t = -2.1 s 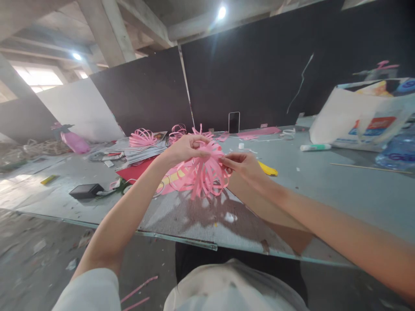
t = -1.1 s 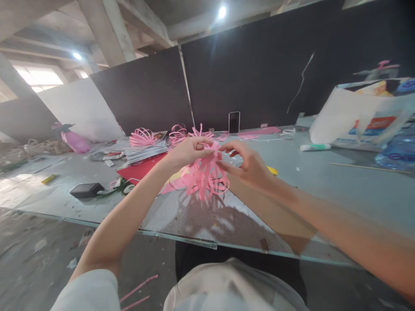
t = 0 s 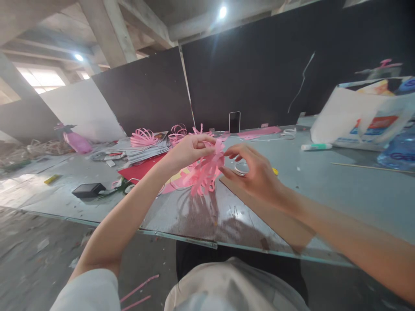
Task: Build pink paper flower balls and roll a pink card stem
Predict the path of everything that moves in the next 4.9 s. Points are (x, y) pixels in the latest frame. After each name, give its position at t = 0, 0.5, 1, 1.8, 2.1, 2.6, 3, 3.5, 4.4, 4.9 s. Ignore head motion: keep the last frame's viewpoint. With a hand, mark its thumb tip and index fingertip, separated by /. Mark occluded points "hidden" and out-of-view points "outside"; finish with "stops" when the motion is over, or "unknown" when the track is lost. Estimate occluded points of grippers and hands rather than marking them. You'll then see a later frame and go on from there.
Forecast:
pink paper flower ball: (206, 168) (208, 169) (208, 172) (208, 173) (211, 171) (218, 161) (215, 154) (208, 158) (214, 170) (224, 171)
left hand: (219, 149)/(220, 149) (223, 155)/(223, 150) (222, 162)/(229, 150) (215, 165)/(229, 151) (217, 158)/(223, 138) (220, 144)/(216, 147) (221, 137)/(217, 142) (205, 147)/(202, 154) (213, 161)/(212, 164) (233, 165)/(231, 166)
right hand: (220, 169)/(222, 158) (223, 163)/(227, 151) (218, 165)/(218, 161) (217, 158)/(217, 165) (219, 152)/(223, 162) (226, 139)/(227, 147) (221, 133)/(223, 141) (242, 151)/(240, 153) (254, 164)/(252, 162) (255, 164)/(255, 163)

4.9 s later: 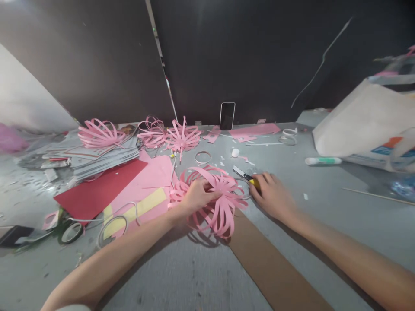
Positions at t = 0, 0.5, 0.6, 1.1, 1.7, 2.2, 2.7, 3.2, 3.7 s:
pink paper flower ball: (213, 200) (212, 201) (211, 201) (210, 209) (210, 212) (218, 233) (218, 229) (216, 223) (214, 217)
left hand: (225, 193)/(221, 191) (220, 195)/(217, 195) (219, 195)/(216, 195) (216, 203)/(216, 202) (216, 202)/(216, 201) (227, 220)/(220, 221) (225, 218)/(218, 219) (221, 211)/(216, 213) (219, 208)/(215, 210)

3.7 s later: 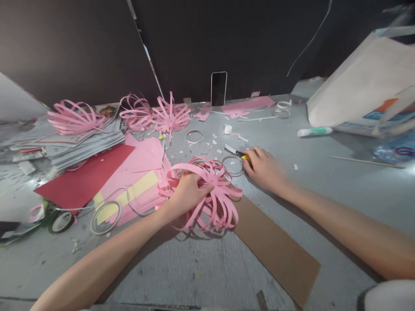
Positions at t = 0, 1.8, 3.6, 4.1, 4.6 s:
pink paper flower ball: (207, 194) (187, 146) hidden (185, 161) (185, 163)
yellow utility knife: (244, 156) (244, 156) (245, 158) (222, 179) (219, 182)
left hand: (212, 185)/(208, 187) (201, 161)/(196, 168) unknown
right hand: (245, 160)/(243, 156) (246, 160)/(243, 156) (234, 159)/(230, 157) (223, 181)/(205, 176) (221, 183)/(202, 175)

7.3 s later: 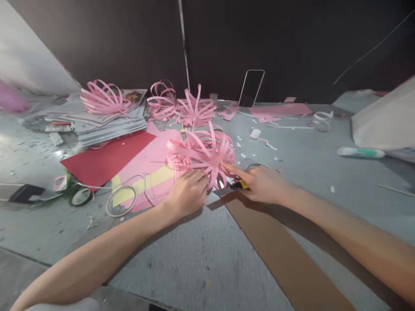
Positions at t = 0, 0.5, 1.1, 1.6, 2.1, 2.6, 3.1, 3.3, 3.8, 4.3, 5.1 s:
yellow utility knife: (241, 183) (240, 187) (243, 185) (248, 177) (256, 159) (244, 169) (272, 144) (317, 130) (272, 157) (266, 177) (269, 181)
left hand: (202, 183)/(208, 188) (210, 185)/(218, 179) (212, 186)/(222, 178) (214, 187)/(219, 180) (217, 189)/(219, 180) (217, 189)/(220, 179) (218, 190)/(219, 181) (218, 190)/(218, 182) (217, 189)/(219, 183) (215, 188)/(220, 179) (215, 188)/(222, 178)
right hand: (244, 184)/(223, 165) (243, 187)/(222, 175) (246, 187)/(222, 177) (243, 180)/(230, 166) (257, 163)/(247, 159) (245, 171)/(229, 168) (277, 123)/(255, 116) (279, 122)/(274, 99) (228, 159)/(243, 158) (226, 168)/(227, 163) (227, 168)/(227, 172)

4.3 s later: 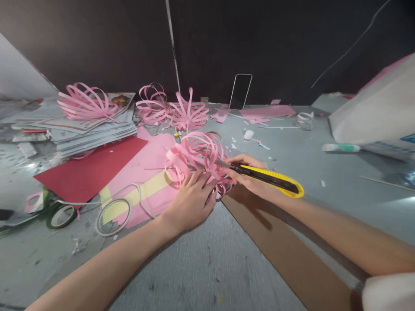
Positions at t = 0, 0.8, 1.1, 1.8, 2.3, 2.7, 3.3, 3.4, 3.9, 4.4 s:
yellow utility knife: (266, 177) (269, 181) (267, 183) (266, 179) (265, 183) (267, 184) (269, 184) (268, 182) (267, 187) (266, 188)
right hand: (226, 171)/(226, 165) (226, 171)/(227, 174) (223, 175)/(224, 177) (224, 176)/(226, 181) (225, 177)/(228, 182) stops

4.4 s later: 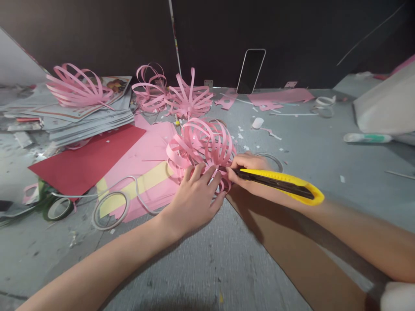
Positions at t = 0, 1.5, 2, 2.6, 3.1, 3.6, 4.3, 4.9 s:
yellow utility knife: (278, 183) hidden hidden (278, 186) (279, 187) (289, 176) (279, 175) (281, 172)

